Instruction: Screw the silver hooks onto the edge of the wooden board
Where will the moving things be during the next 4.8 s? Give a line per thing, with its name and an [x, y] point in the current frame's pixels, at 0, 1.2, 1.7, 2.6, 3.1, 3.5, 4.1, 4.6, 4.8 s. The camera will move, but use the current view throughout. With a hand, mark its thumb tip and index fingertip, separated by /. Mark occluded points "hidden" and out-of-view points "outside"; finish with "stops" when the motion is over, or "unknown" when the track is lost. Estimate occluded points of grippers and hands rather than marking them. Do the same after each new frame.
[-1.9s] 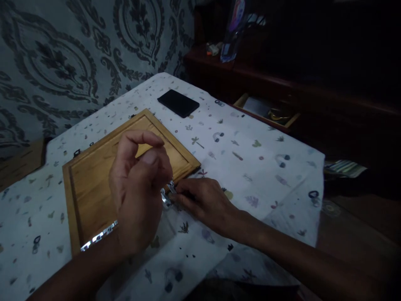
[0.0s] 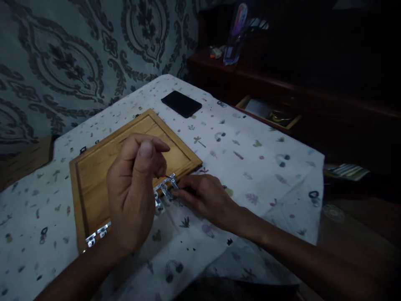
small screwdriver with black and yellow handle: [162, 175] [158, 155] [163, 175] [163, 175] [168, 178] [160, 176] [172, 173] [167, 175] [165, 175]
left hand: [146, 139]/[167, 155] [183, 151]/[190, 150] [150, 144]/[149, 143] [135, 137]/[158, 152] [150, 149]/[165, 163] [186, 158]/[184, 160] [170, 139]/[169, 144] [157, 131]/[153, 143] [150, 127]/[151, 143]

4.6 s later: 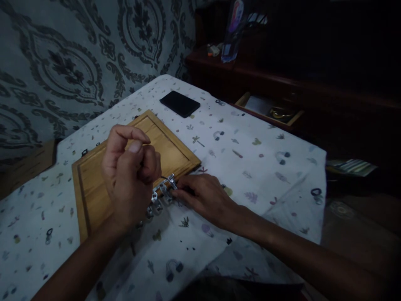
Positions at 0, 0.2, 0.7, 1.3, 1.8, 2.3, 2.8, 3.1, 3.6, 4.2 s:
small screwdriver with black and yellow handle: [161, 176] [159, 176] [158, 173] [161, 174] [160, 174] [158, 165] [156, 155] [165, 177] [166, 179] [162, 178]
left hand: [150, 134]/[146, 146] [144, 130]/[145, 145] [132, 129]/[143, 149] [139, 134]/[149, 155] [135, 134]/[146, 156] [156, 147]/[156, 153] [188, 149]/[188, 149] [156, 146]/[153, 152] [155, 129]/[160, 142] [142, 140]/[143, 147]

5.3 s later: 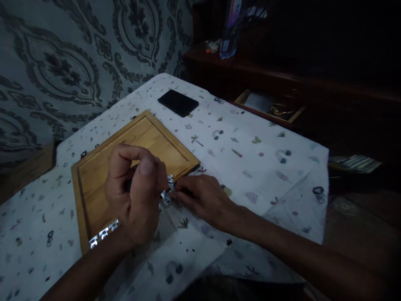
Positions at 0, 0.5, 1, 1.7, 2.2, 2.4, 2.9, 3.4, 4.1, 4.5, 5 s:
small screwdriver with black and yellow handle: [132, 183] [145, 160] [162, 176] [158, 179] [135, 189] [137, 190] [143, 166] [153, 178] [130, 171] [147, 147] [149, 167]
left hand: [153, 152]/[151, 168] [180, 149]/[176, 158] [147, 141]/[146, 146] [131, 147]/[138, 158] [155, 163]/[163, 165] [163, 169]/[160, 162] [177, 159]/[170, 156] [141, 151]/[128, 153] [159, 154]/[152, 150] [180, 145]/[174, 145] [154, 134]/[153, 151]

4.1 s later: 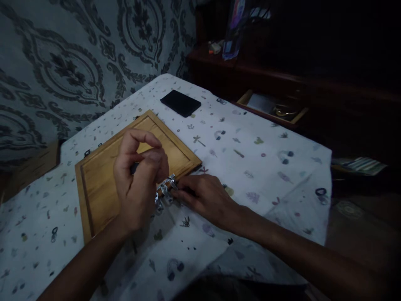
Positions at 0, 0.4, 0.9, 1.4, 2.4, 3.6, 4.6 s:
small screwdriver with black and yellow handle: [135, 168] [152, 146] [153, 165] [153, 175] [147, 179] [168, 178] [169, 176]
left hand: [163, 152]/[157, 149] [184, 144]/[178, 144] [159, 133]/[158, 149] [151, 148]/[156, 168] [166, 169]/[156, 191] [161, 143]/[140, 181] [160, 144]/[144, 180]

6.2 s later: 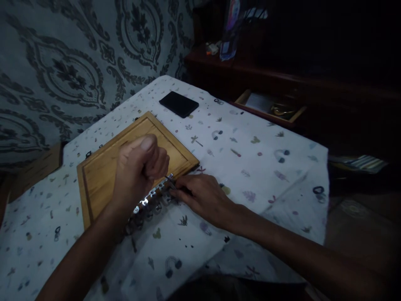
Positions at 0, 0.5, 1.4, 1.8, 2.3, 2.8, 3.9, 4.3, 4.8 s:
small screwdriver with black and yellow handle: [165, 176] [152, 168] [157, 176] [154, 174] [136, 173] [146, 163] [150, 156] [155, 166] [159, 171]
left hand: [162, 132]/[140, 168] [150, 138]/[144, 165] [139, 150]/[143, 176] [130, 150]/[139, 172] [156, 160]/[148, 188] [165, 145]/[160, 177] [177, 145]/[154, 171] [134, 123]/[123, 171] [147, 140]/[138, 175]

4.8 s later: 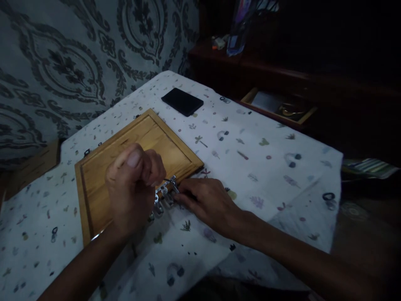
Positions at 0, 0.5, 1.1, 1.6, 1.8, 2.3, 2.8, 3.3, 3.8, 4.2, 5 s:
small screwdriver with black and yellow handle: [164, 179] [164, 178] [164, 178] [173, 172] [154, 152] [151, 167] [160, 180] [167, 183] [144, 175] [150, 169] [166, 180]
left hand: [151, 144]/[139, 182] [154, 155]/[144, 193] [148, 141]/[141, 179] [178, 141]/[145, 167] [189, 151]/[148, 167] [127, 114]/[109, 160] [128, 137]/[135, 177] [142, 160]/[143, 197] [170, 157]/[151, 190] [180, 158]/[151, 184] [151, 156]/[137, 192]

